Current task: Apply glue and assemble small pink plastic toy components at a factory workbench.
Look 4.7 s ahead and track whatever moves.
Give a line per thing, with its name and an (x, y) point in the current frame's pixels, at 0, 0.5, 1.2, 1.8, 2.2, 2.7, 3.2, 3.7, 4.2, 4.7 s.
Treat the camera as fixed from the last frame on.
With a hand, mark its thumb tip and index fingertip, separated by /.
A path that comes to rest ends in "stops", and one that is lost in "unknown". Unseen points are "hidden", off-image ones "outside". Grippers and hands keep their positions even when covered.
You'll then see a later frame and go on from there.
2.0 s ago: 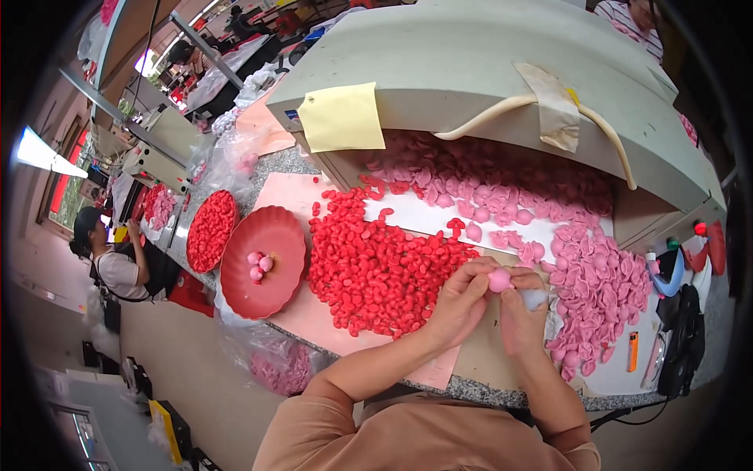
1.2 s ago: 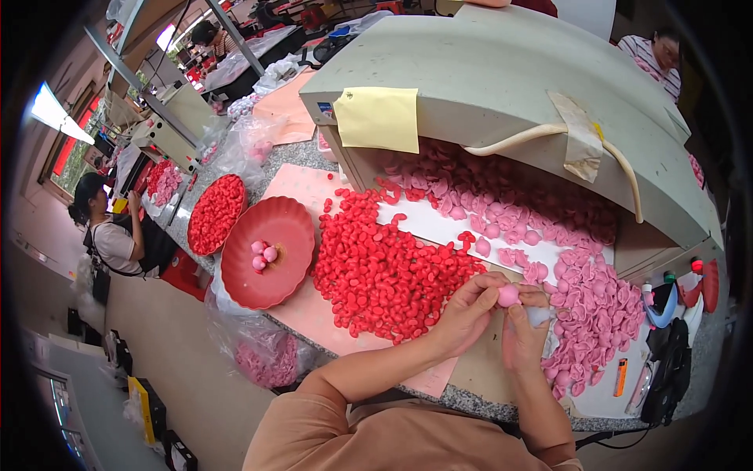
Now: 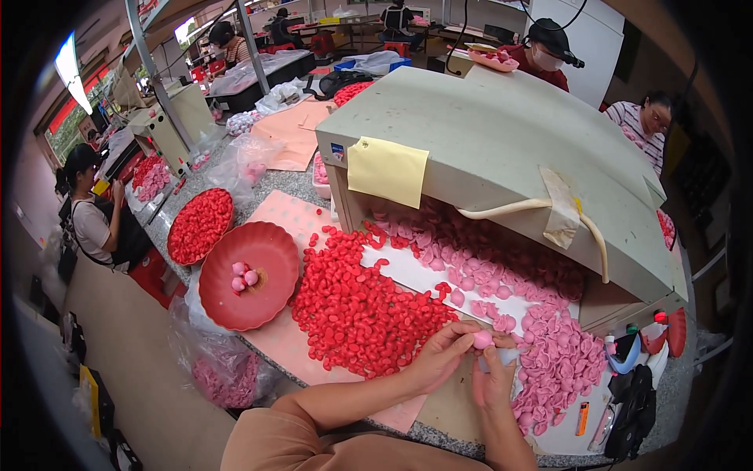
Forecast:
round pink toy with red feet: (482, 340) (486, 340) (487, 339) (482, 339) (486, 337) (453, 312) (451, 310) (463, 398) (330, 373) (299, 372)
small translucent glue bottle: (505, 356) (510, 356) (510, 355) (506, 354) (511, 352) (498, 343) (579, 422) (548, 399) (399, 351) (356, 348)
left hand: (467, 340)/(476, 332) (470, 338)/(479, 330) (472, 337)/(481, 331) (466, 337)/(476, 331) (472, 334)/(483, 329) (455, 314)/(459, 302) (444, 315)/(457, 296) (452, 413)/(468, 389) (320, 379)/(337, 359) (297, 377)/(310, 362)
right hand: (487, 350)/(496, 343) (489, 349)/(497, 341) (494, 347)/(500, 340) (489, 348)/(496, 339) (496, 344)/(496, 334) (478, 333)/(475, 320) (574, 406)/(577, 401) (532, 387)/(535, 383) (377, 347)/(374, 337) (343, 345)/(341, 336)

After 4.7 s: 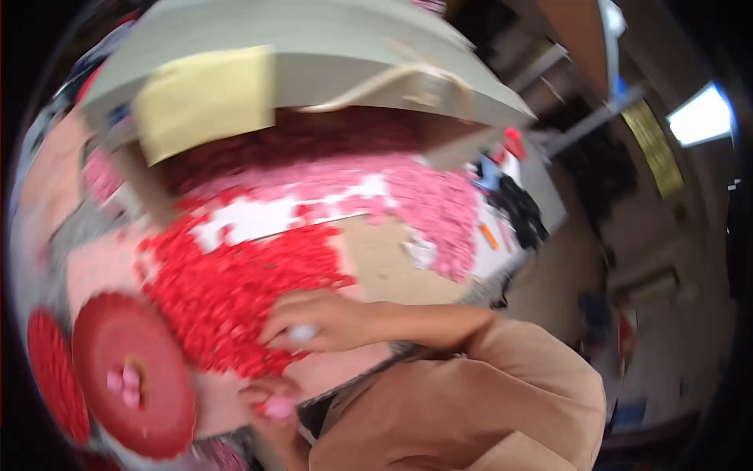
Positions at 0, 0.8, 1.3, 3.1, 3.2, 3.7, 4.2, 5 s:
round pink toy with red feet: (278, 407) (390, 280) (382, 233) (366, 229) (368, 228) (360, 229) (169, 335) (156, 378)
small translucent glue bottle: (301, 334) (434, 261) (429, 254) (414, 217) (414, 217) (415, 218) (407, 270) (424, 252)
crumpled white tissue: (420, 250) (423, 250) (422, 260) (395, 226) (395, 227) (397, 231) (395, 284) (411, 300)
left hand: (285, 414)/(269, 387) (359, 294)/(360, 259) (351, 233)/(360, 207) (336, 232)/(351, 221) (338, 232)/(351, 220) (329, 228)/(349, 219) (153, 321)/(151, 311) (151, 369)/(147, 373)
right hand: (286, 343)/(276, 337) (436, 264)/(433, 249) (432, 257)/(429, 246) (397, 222)/(389, 212) (395, 224)/(388, 212) (395, 229)/(392, 216) (403, 282)/(399, 266) (407, 262)/(400, 256)

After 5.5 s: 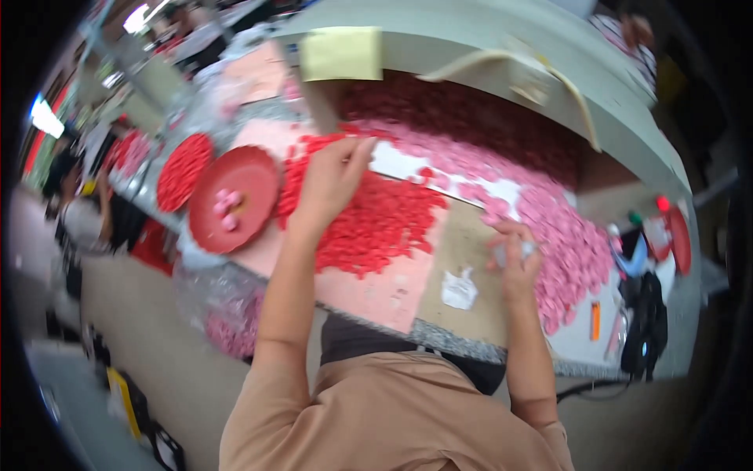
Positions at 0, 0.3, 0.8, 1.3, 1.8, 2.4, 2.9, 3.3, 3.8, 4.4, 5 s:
small translucent glue bottle: (513, 251) (556, 256) (500, 264) (534, 221) (498, 240) (506, 237) (499, 236) (499, 237) (503, 241) stops
pink plastic half shell: hidden (463, 164) (482, 174) (495, 192) (478, 184) (473, 185) (464, 180) (460, 184) (469, 198) stops
left hand: (378, 145)/(370, 159) (467, 166)/(465, 154) (491, 170)/(494, 171) (502, 191)/(504, 179) (475, 190)/(486, 172) (456, 172)/(481, 169) (450, 171)/(468, 171) (443, 167)/(469, 180) (451, 177)/(481, 201) stops
right hand: (514, 232)/(503, 229) (560, 239)/(551, 231) (481, 256)/(482, 253) (523, 199)/(522, 189) (499, 222)/(491, 216) (486, 229)/(491, 217) (477, 234)/(483, 217) (478, 238)/(485, 218) (480, 241)/(490, 214) (480, 245)/(488, 216) (485, 242)/(493, 212)

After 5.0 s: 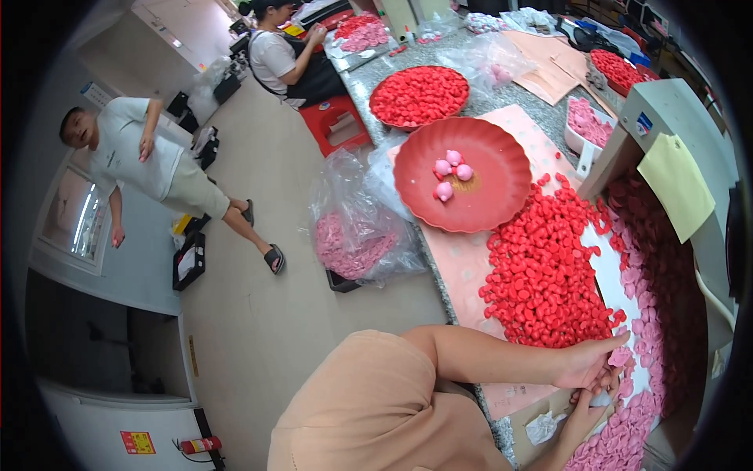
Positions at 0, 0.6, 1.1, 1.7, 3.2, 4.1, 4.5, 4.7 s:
small translucent glue bottle: (600, 399) (578, 394) (583, 369) (590, 385) stops
pink plastic half shell: (619, 356) (599, 354) (604, 334) (610, 355) stops
left hand: (625, 328)/(623, 366) (603, 325)/(609, 361) (611, 313)/(613, 341) (622, 331)/(613, 366) (620, 340)/(615, 369) stops
right hand: (589, 385)/(614, 368) (564, 378)/(580, 366) (574, 364)/(597, 352) (582, 372)/(600, 362) stops

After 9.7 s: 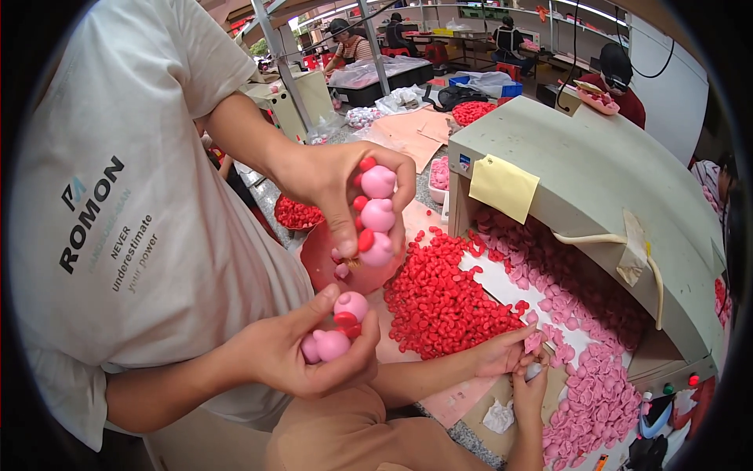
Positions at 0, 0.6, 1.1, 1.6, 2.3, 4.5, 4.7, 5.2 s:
pink plastic half shell: (533, 341) (532, 341) (531, 342) (530, 343) (528, 342) (513, 337) (472, 345) (463, 335)
left hand: (531, 324)/(540, 343) (530, 323)/(541, 341) (530, 324)/(541, 342) (525, 324)/(542, 340) (523, 323)/(539, 338) (509, 318)/(523, 328) (471, 324)/(483, 335) (471, 311)/(478, 323)
right hand: (517, 368)/(532, 350) (516, 367)/(530, 350) (515, 369)/(530, 350) (515, 368)/(531, 349) (513, 368)/(530, 348) (526, 359)/(528, 357) (525, 364)/(534, 357) (543, 405)/(562, 391)

